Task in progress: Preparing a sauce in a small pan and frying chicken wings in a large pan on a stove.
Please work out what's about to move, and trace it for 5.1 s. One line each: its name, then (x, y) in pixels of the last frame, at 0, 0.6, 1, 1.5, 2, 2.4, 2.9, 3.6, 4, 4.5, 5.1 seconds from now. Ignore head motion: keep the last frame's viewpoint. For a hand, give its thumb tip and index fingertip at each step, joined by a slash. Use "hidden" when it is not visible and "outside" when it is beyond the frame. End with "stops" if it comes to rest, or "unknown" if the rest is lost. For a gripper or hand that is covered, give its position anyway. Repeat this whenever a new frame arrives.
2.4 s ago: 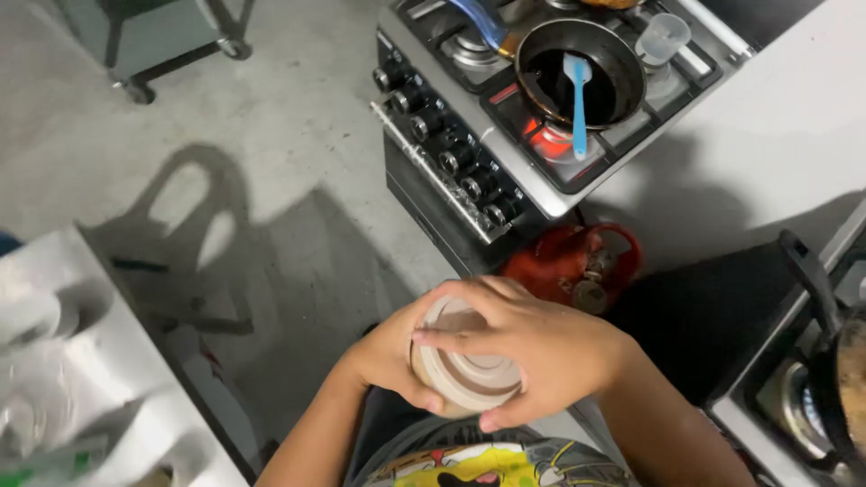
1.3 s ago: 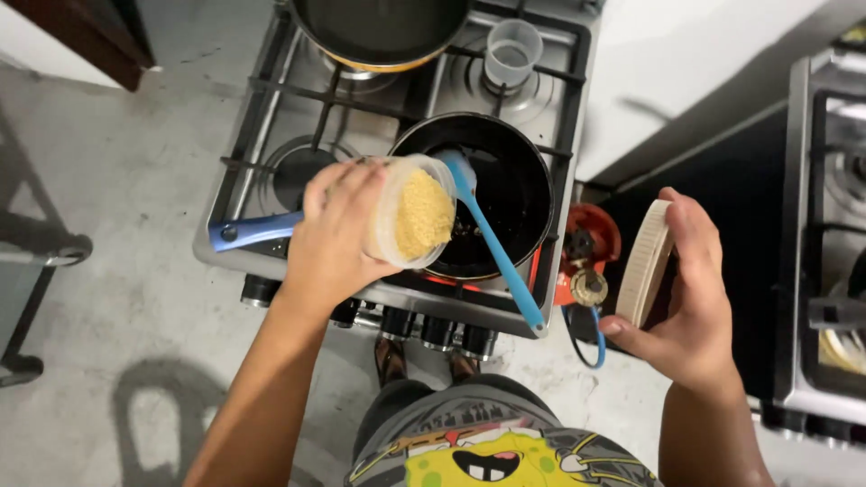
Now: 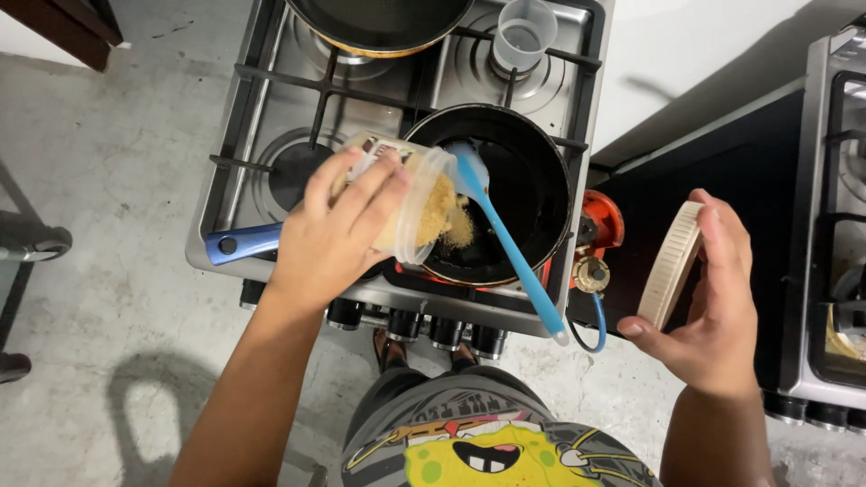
clear plastic jar of brown sugar: (395, 198) (390, 190) (494, 277) outside outside outside outside outside outside outside hidden
beige round jar lid: (673, 268) (673, 272) (650, 310) outside outside outside outside outside outside outside hidden
red and yellow banana ketchup pouch: hidden hidden hidden hidden outside outside outside outside outside outside (703, 399)
left hand: (393, 244)/(405, 173) (414, 244)/(334, 146) (475, 371)/(478, 204) outside/(687, 474) outside outside outside outside outside outside (726, 406)/(745, 367)
right hand: (611, 324)/(711, 210) (609, 327)/(706, 211) (594, 393)/(666, 231) outside outside outside outside outside outside unknown

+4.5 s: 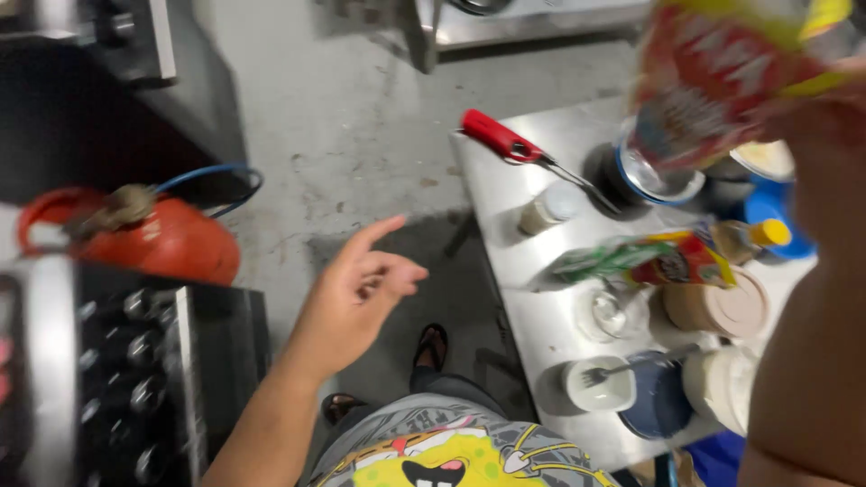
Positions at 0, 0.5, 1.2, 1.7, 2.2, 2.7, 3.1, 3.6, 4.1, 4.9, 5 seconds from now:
red and yellow banana ketchup pouch: (495, 246) outside outside outside outside outside outside outside outside outside (84, 223)
left hand: (405, 274)/(399, 226) outside outside outside outside outside outside outside outside outside outside

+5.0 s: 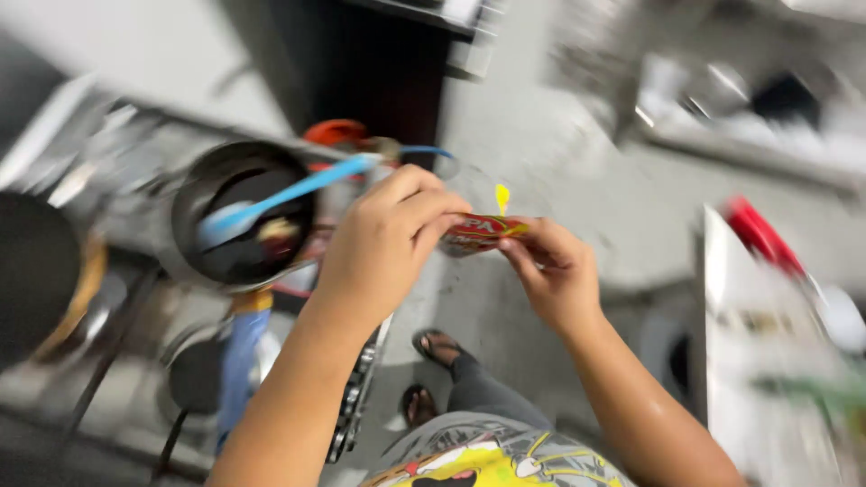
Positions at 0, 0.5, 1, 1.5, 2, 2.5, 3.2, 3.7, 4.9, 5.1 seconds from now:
red and yellow banana ketchup pouch: (482, 231) (781, 355) (753, 386) (777, 400) hidden hidden hidden hidden hidden hidden
small saucepan with blue handle: (244, 214) (244, 214) (244, 214) (244, 214) (244, 214) (194, 167) (208, 179) stops
light blue silicone spatula: (287, 195) (287, 195) (287, 195) (287, 195) (287, 195) (238, 149) (296, 120) (279, 159) (250, 160) (279, 114)
left hand: (450, 220)/(455, 205) (671, 310)/(699, 249) (643, 343)/(654, 297) (512, 341)/(509, 292) (185, 361)/(123, 345) (242, 332)/(225, 341) (252, 329)/(240, 348) stops
right hand: (498, 245)/(501, 231) (813, 405)/(823, 395) (769, 419)/(773, 417) (828, 466)/(861, 482) (380, 220)/(354, 205) (314, 131)/(284, 123) (341, 94)/(327, 90) (319, 112)/(304, 113) (295, 122)/(290, 118) (316, 91)/(320, 82)

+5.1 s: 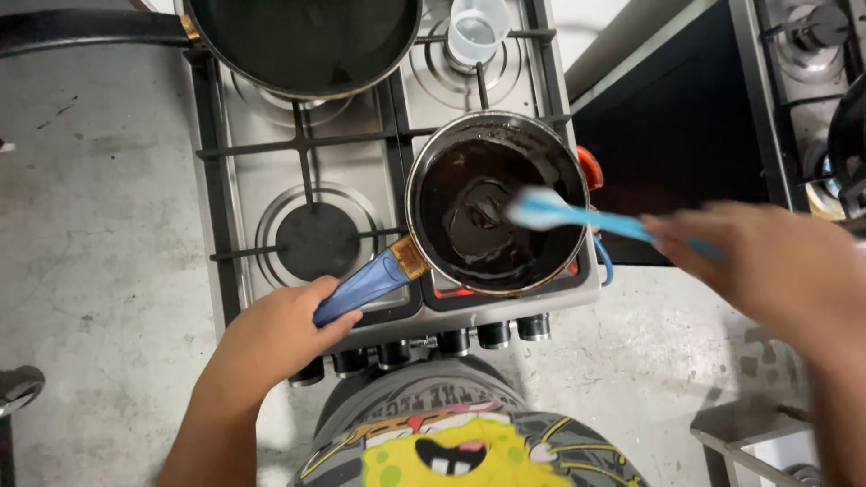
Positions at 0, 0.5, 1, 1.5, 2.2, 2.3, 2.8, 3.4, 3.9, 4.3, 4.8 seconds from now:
light blue silicone spatula: (606, 222) (574, 252) (603, 222) (560, 186) (576, 174) (562, 161) (529, 262) (632, 221) (564, 209) (604, 172) (525, 178)
right hand: (656, 249)/(662, 237) (630, 273)/(626, 250) (658, 252)/(658, 233) (627, 209)/(627, 194) (650, 189)/(655, 181) (628, 171)/(630, 168) (603, 276)/(590, 257) (684, 247)/(680, 234) (633, 244)/(625, 224) (667, 189)/(672, 183) (600, 180)/(587, 171)

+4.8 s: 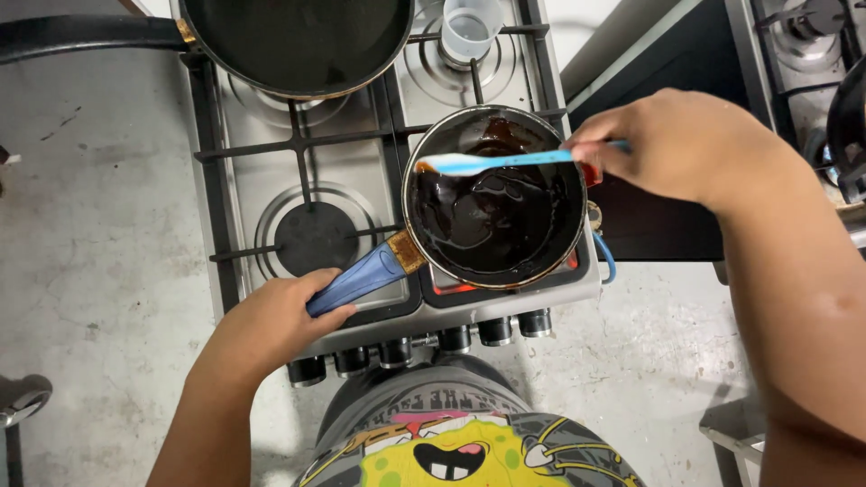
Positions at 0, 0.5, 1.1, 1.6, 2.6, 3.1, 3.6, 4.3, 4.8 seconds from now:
light blue silicone spatula: (517, 160) (571, 196) (571, 139) (548, 135) (560, 197) (583, 235) (635, 199) (615, 227) (623, 187)
right hand: (591, 158)/(579, 150) (663, 207)/(651, 192) (704, 167)/(635, 142) (644, 168)/(597, 145) (641, 199)/(620, 191) (647, 237)/(635, 226) (690, 218)/(679, 200) (675, 225)/(671, 219) (682, 191)/(689, 195)

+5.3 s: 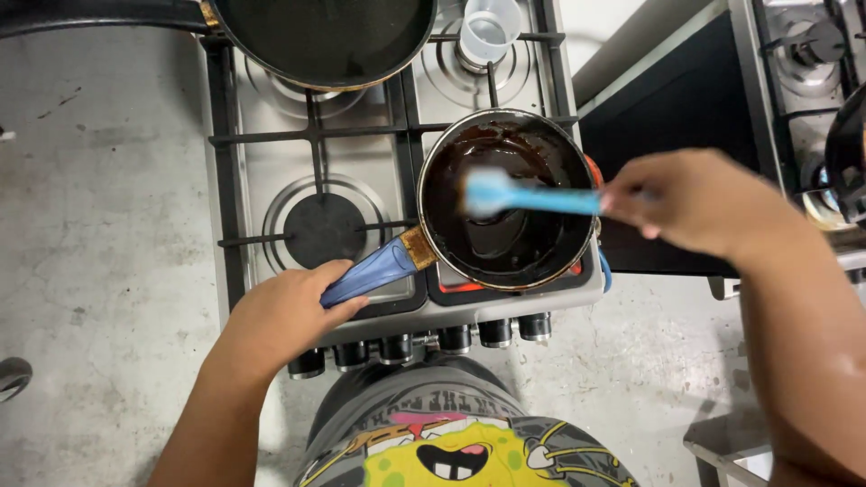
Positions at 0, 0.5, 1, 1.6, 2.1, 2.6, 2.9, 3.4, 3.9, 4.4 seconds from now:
light blue silicone spatula: (555, 200) (577, 239) (620, 193) (617, 162) (628, 178) (624, 253) (621, 266) (624, 273) (520, 241) (567, 201)
right hand: (623, 204)/(627, 205) (639, 235)/(641, 233) (676, 201)/(682, 204) (680, 167)/(688, 153) (698, 211)/(702, 224) (691, 239)/(695, 250) (676, 261)/(677, 262) (678, 283)/(695, 282) (573, 256)/(568, 276) (637, 243)/(623, 255)

